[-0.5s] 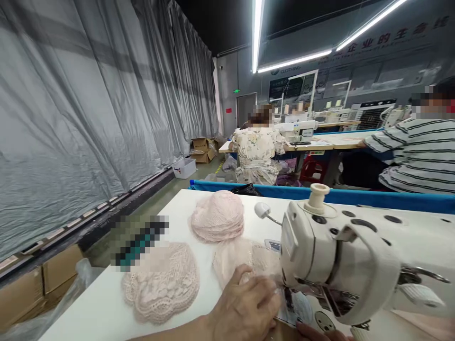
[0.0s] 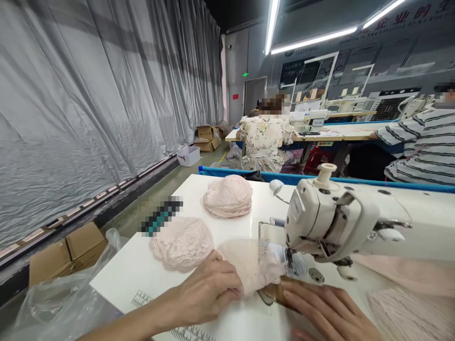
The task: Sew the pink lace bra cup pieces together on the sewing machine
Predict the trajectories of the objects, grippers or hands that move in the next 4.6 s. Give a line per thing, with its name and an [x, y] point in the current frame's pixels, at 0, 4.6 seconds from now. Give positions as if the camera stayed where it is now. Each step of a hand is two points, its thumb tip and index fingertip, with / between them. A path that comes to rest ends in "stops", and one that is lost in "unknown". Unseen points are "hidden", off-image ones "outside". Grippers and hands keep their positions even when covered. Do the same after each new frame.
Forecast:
sewn pink lace and mesh bra cup: [250, 263] outside
left hand: [237, 291]/[237, 302] outside

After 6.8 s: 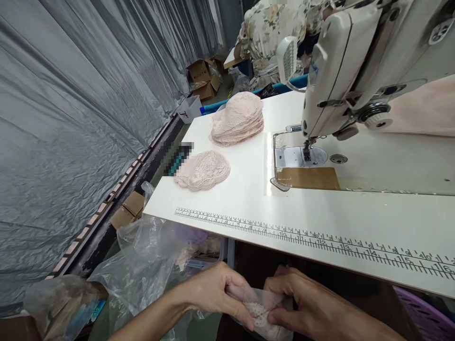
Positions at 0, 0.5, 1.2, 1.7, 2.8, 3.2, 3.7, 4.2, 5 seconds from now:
sewn pink lace and mesh bra cup: [262, 314] [270, 318] [261, 307] [222, 267] [256, 304] [260, 303] [267, 303] [267, 303] [274, 302]
left hand: [259, 331]/[258, 315] [259, 324]/[259, 314] [254, 314]/[247, 304] unknown
right hand: [275, 316]/[274, 322] [297, 335]/[290, 330] [281, 295]/[278, 298] [231, 284]/[217, 269] [261, 298]/[283, 319] [263, 294]/[273, 310] [266, 287]/[272, 307] [267, 290]/[272, 304] [281, 285]/[285, 300]

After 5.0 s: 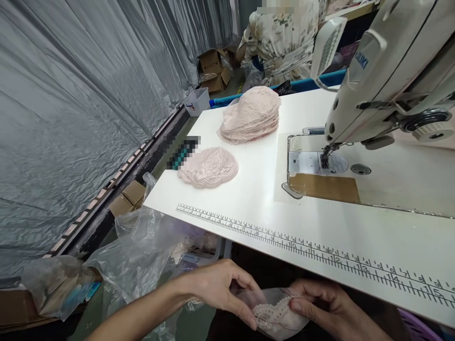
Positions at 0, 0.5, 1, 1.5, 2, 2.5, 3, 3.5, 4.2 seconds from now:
sewn pink lace and mesh bra cup: [276, 314] [272, 320] [270, 321] [267, 329] [267, 323] [273, 326] [274, 324] [275, 325] [278, 321]
left hand: outside/[268, 309] [258, 310]/[264, 314] [257, 323]/[261, 316] [256, 325]/[262, 325] [252, 335]/[263, 321] outside/[273, 326] [270, 336]/[266, 323] outside/[267, 324] [268, 331]/[267, 322]
right hand: [285, 297]/[287, 311] [284, 308]/[287, 321] [279, 313]/[295, 330] [282, 322]/[300, 340] [281, 315]/[300, 337] [280, 318]/outside [286, 332]/outside [288, 328]/[300, 336] [293, 340]/[293, 336]

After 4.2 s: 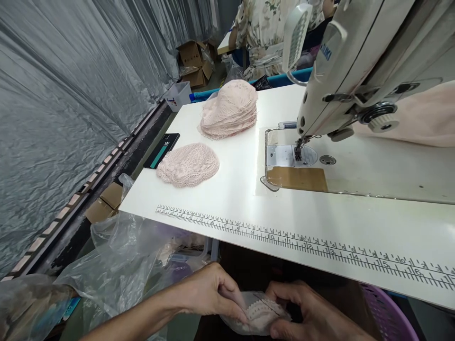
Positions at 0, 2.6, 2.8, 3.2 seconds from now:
sewn pink lace and mesh bra cup: [259, 314] [224, 111] [220, 107] [220, 107]
pink lace cup piece: [188, 164] [188, 164] [183, 170] [182, 171]
right hand: [273, 327]/[274, 324] [235, 87]/[240, 82] [206, 149]/[205, 150] [208, 165]/[207, 167]

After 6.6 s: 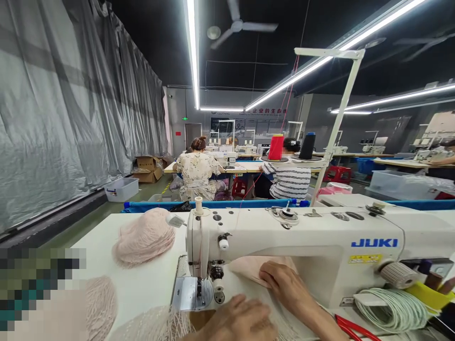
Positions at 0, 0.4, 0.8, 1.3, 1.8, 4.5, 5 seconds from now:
sheer pink mesh lining piece: [259, 268] [261, 270] outside outside outside outside outside
sheer pink mesh lining piece: hidden hidden [265, 266] [265, 266] [265, 266] [302, 287] outside
left hand: outside/[280, 327] [259, 293]/[264, 280] [257, 294]/[267, 288] unknown
right hand: [257, 273]/[262, 276] [272, 269]/[271, 280] [358, 301]/[348, 314] outside outside [345, 310]/[328, 297] unknown

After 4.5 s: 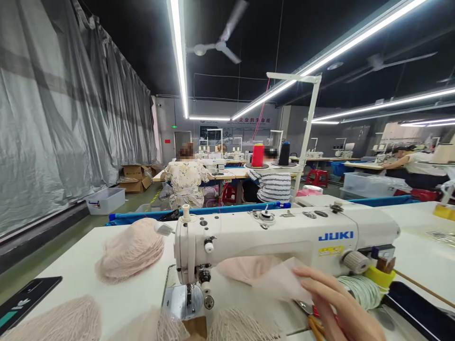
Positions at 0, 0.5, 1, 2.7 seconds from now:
sheer pink mesh lining piece: [281, 282] outside outside hidden

